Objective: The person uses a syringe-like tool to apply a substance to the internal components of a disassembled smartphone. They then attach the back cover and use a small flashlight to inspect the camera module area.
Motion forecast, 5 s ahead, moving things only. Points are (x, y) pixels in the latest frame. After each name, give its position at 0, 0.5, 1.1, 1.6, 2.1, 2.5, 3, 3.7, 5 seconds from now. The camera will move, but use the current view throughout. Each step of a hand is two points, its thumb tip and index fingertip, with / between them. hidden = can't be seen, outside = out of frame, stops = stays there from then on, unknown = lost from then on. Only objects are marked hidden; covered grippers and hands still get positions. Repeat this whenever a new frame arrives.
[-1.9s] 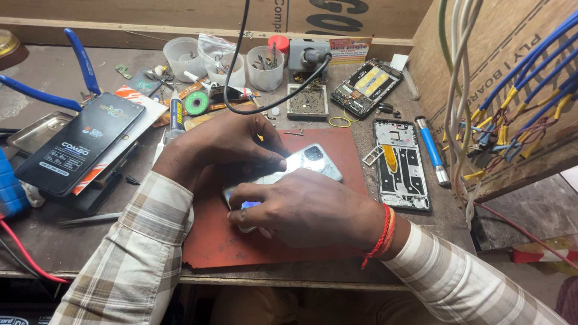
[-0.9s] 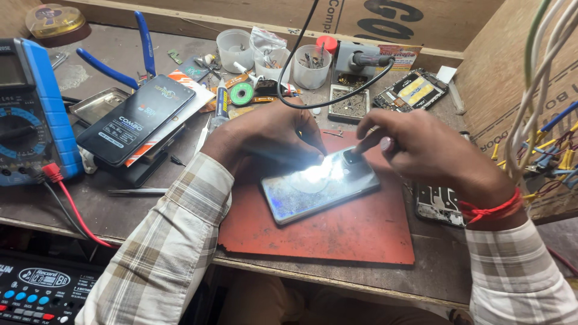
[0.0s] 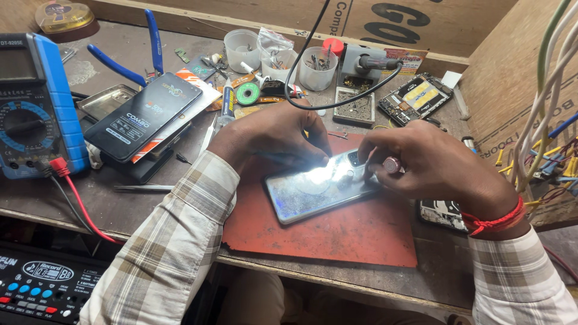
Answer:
precision screwdriver with reddish cap: (390, 166) (382, 169) (375, 174) (332, 205) (313, 223) (303, 220) (311, 220) (319, 221) (327, 213)
right hand: (372, 175)/(362, 161) (364, 182)/(346, 173) (359, 185)/(341, 175) (317, 214)/(296, 207) (311, 223)/(293, 216) (297, 225)/(286, 209) (300, 221)/(286, 215) (294, 239)/(302, 213) (306, 225)/(326, 213)

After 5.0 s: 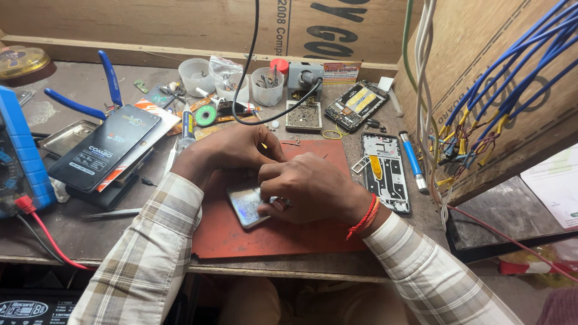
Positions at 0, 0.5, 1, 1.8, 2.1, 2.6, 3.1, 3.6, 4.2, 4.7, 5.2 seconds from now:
precision screwdriver with reddish cap: (278, 203) (284, 196) (323, 135) (306, 158) (310, 160) (307, 162) (304, 163) (304, 167) (303, 165) (307, 158) (323, 127)
left hand: (274, 172)/(279, 163) (276, 174)/(277, 165) (275, 169)/(274, 162) (275, 168)/(281, 145) (277, 167)/(285, 132) (279, 166)/(285, 135) (277, 168)/(280, 140) (278, 168)/(281, 139) (275, 166)/(277, 144) (276, 170)/(278, 140) (276, 170)/(277, 144)
right hand: (262, 215)/(278, 203) (277, 197)/(283, 192) (313, 136)/(308, 119) (312, 191)/(281, 133) (311, 192)/(281, 115) (306, 198)/(272, 118) (304, 198)/(277, 136) (302, 198)/(276, 139) (298, 198)/(274, 142) (298, 163)/(290, 138) (322, 104)/(324, 91)

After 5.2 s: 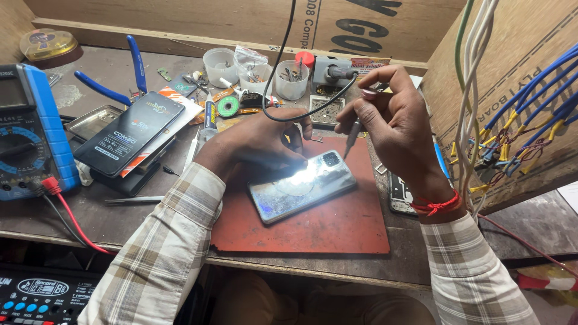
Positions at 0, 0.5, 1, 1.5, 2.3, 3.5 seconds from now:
left hand: (303, 167)/(304, 140) (302, 168)/(304, 141) (303, 166)/(310, 157) stops
right hand: (359, 100)/(362, 86) (351, 109)/(355, 97) (353, 107)/(359, 96) stops

